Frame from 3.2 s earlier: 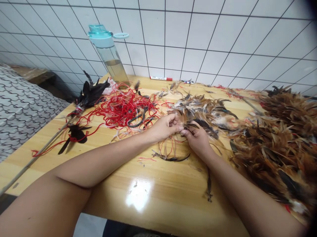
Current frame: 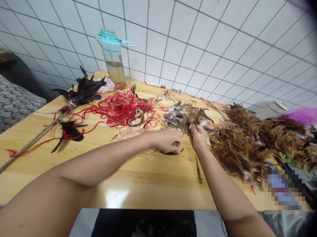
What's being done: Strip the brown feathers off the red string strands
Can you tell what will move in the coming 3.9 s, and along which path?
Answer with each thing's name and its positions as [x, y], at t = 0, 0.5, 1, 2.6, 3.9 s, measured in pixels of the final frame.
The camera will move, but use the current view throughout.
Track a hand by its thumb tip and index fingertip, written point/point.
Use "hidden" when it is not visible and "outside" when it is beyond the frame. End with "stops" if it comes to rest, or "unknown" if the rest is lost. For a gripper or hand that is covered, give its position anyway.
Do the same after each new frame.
bunch of brown feathers: hidden [196, 117] [196, 116] [194, 116] [187, 121]
narrow dark feather: [199, 170] [201, 177] hidden hidden hidden
left hand: [179, 153]/[177, 150] [202, 172]/[202, 172] [198, 151]/[197, 154] [176, 124]/[175, 125] [179, 122]/[179, 119]

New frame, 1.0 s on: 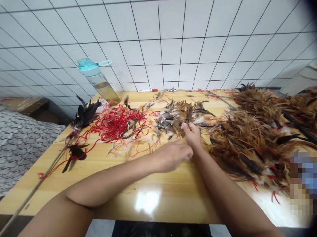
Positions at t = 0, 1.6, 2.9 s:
bunch of brown feathers: [185, 115] [182, 115] [176, 122]
left hand: [186, 156]/[187, 159] [165, 128]/[166, 129] [165, 126]/[166, 123]
right hand: [183, 124]/[182, 129] [179, 125]/[177, 130] [173, 130]/[175, 134]

